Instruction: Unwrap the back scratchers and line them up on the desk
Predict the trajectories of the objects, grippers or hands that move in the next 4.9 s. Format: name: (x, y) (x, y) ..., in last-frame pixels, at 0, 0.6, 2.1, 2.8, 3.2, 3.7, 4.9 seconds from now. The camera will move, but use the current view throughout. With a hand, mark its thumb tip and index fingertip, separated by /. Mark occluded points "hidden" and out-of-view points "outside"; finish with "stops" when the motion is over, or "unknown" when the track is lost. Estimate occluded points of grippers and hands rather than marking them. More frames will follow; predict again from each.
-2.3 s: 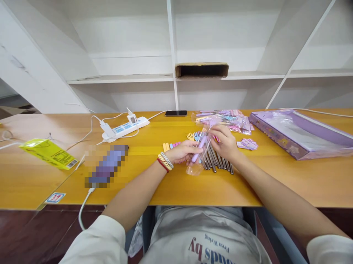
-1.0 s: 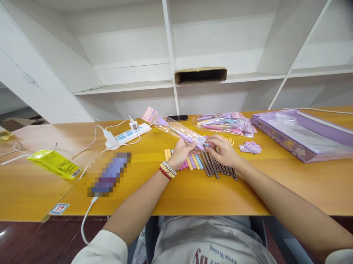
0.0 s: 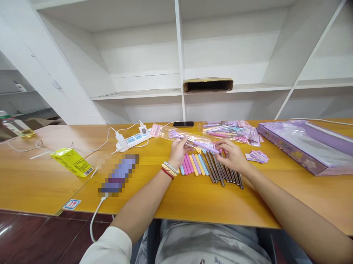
purple telescopic back scratcher: (194, 142) (214, 140) (255, 132) (242, 132) (224, 144) (216, 144) (200, 135)
clear plastic wrapper with pink label: (182, 138) (170, 134) (220, 144) (208, 143) stops
purple handle grip: (210, 148) (232, 141) (246, 149) (245, 151) (213, 158) (200, 148) (143, 138)
left hand: (189, 136)/(189, 139) (179, 134)/(177, 134) (206, 165)/(205, 162) (178, 138)/(173, 135) (210, 155)/(208, 146) (200, 149)/(203, 146) (135, 135)/(135, 143)
right hand: (216, 154)/(216, 151) (230, 143)/(230, 148) (238, 134)/(247, 136) (237, 132)/(238, 137) (222, 146)/(219, 147) (226, 141)/(227, 144) (295, 123)/(295, 127)

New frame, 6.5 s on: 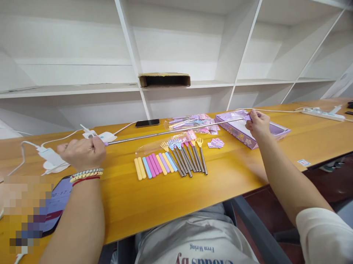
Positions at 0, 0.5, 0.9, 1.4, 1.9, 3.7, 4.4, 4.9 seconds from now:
purple telescopic back scratcher: (174, 131) (172, 125) (170, 128) (172, 136) (186, 142) (173, 142) (185, 144) (138, 130)
purple handle grip: (102, 144) (91, 130) (83, 133) (97, 146) (166, 147) (145, 145) (170, 150) (143, 149)
left hand: (94, 141)/(91, 153) (102, 138)/(102, 144) (67, 140)/(81, 134) (81, 138)/(94, 150) (167, 149)/(156, 154) (131, 139)/(129, 150) (171, 152)/(169, 152) (143, 139)/(149, 142)
right hand: (252, 109)/(250, 115) (250, 112)/(248, 119) (251, 116)/(249, 122) (247, 119)/(245, 123) (212, 129)/(213, 133) (207, 136)/(206, 136) (199, 146)/(199, 137) (195, 141)/(193, 139)

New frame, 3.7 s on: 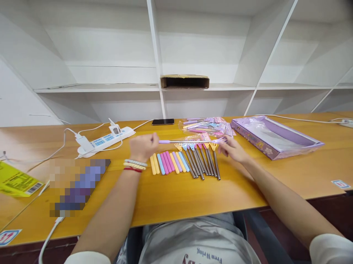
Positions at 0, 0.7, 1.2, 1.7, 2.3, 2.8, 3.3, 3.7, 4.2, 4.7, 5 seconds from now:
purple telescopic back scratcher: (189, 142) (202, 145) (158, 127) (170, 137) (181, 137) (203, 150) (205, 173) (203, 171) (210, 145) (221, 158) (231, 167)
purple handle grip: (162, 142) (185, 149) (161, 145) (172, 156) (177, 150) (188, 155) (185, 164) (182, 163) (188, 154) (191, 160) (194, 165)
left hand: (151, 135)/(148, 144) (186, 151)/(184, 151) (162, 136)/(167, 139) (174, 143)/(174, 141) (183, 149)/(184, 145) (190, 160)/(188, 157) (186, 167)/(180, 171) (184, 166)/(178, 170) (189, 157)/(188, 158) (192, 162)/(188, 166) (193, 171)/(188, 173)
right hand: (224, 140)/(222, 139) (217, 149)/(216, 139) (211, 142)/(209, 141) (208, 145)/(208, 147) (199, 154)/(203, 159) (189, 149)/(189, 160) (188, 166)/(199, 173) (188, 166)/(200, 172) (191, 140)/(203, 151) (194, 156)/(212, 164) (202, 166)/(223, 173)

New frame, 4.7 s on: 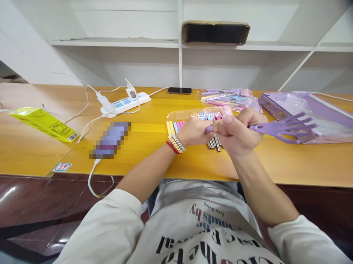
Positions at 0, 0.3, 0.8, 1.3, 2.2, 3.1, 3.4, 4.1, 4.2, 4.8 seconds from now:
purple telescopic back scratcher: (251, 128) (266, 137) (267, 131) (231, 113) (216, 101) (209, 101) (223, 116) (224, 130) (224, 125) (222, 134)
purple handle grip: (210, 129) (213, 134) (222, 133) (207, 120) (201, 114) (197, 115) (204, 123) (203, 129) (203, 127) (201, 129)
left hand: (211, 132)/(205, 135) (210, 140)/(206, 141) (214, 141)/(210, 142) (213, 122)/(209, 127) (207, 115)/(202, 119) (204, 115)/(198, 123) (211, 125)/(206, 128) (203, 130)/(200, 134) (204, 129)/(202, 132) (202, 129)/(196, 134)
right hand: (225, 119)/(241, 132) (237, 128)/(255, 142) (263, 129)/(277, 135) (297, 90)/(269, 102) (269, 104)/(239, 102) (271, 98)/(246, 116) (209, 116)/(215, 127) (211, 122)/(220, 136) (208, 121)/(220, 133) (209, 124)/(215, 140)

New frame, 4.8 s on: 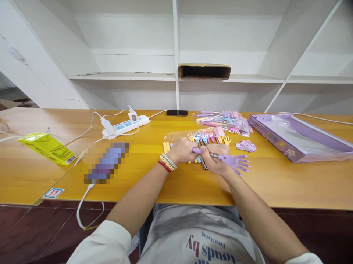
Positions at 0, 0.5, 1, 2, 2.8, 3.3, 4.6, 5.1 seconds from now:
purple telescopic back scratcher: (215, 155) (220, 147) (218, 154) (230, 175) (257, 185) (258, 172) (152, 110) (155, 117)
purple handle grip: (196, 150) (199, 146) (197, 148) (200, 186) (209, 213) (202, 200) (193, 158) (225, 137)
left hand: (198, 150)/(192, 155) (198, 148)/(194, 152) (197, 147)/(191, 151) (200, 192)/(201, 190) (203, 250)/(194, 229) (205, 225)/(192, 216) (170, 113)/(159, 115) (161, 111)/(159, 117)
right hand: (202, 147)/(209, 161) (202, 144)/(217, 155) (201, 147)/(212, 161) (208, 177)/(225, 189) (238, 185)/(256, 195) (300, 147)/(292, 161) (192, 157)/(193, 171) (222, 136)/(220, 145)

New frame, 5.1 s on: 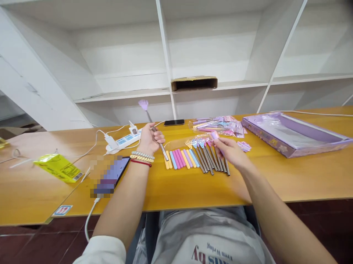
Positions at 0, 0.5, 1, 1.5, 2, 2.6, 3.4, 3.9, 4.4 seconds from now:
purple telescopic back scratcher: (153, 130) (193, 131) (189, 132) (188, 132) (190, 134) (190, 135) (200, 136) (200, 144) (208, 145)
purple handle grip: (217, 141) (224, 137) (216, 150) (211, 152) stops
left hand: (158, 124)/(157, 130) (189, 137)/(190, 141) (184, 140)/(186, 138) (185, 138)/(185, 135) (187, 140)/(187, 137) (187, 140)/(187, 138) (189, 143)/(190, 140) (192, 146)/(194, 143) (179, 137)/(175, 145)
right hand: (214, 140)/(214, 149) (222, 128)/(220, 136) (212, 148)/(210, 147) (249, 127)/(237, 131) (248, 132)/(241, 129) (228, 142)/(234, 134) (248, 125)/(252, 123) (224, 144)/(224, 144) (235, 136)/(238, 137)

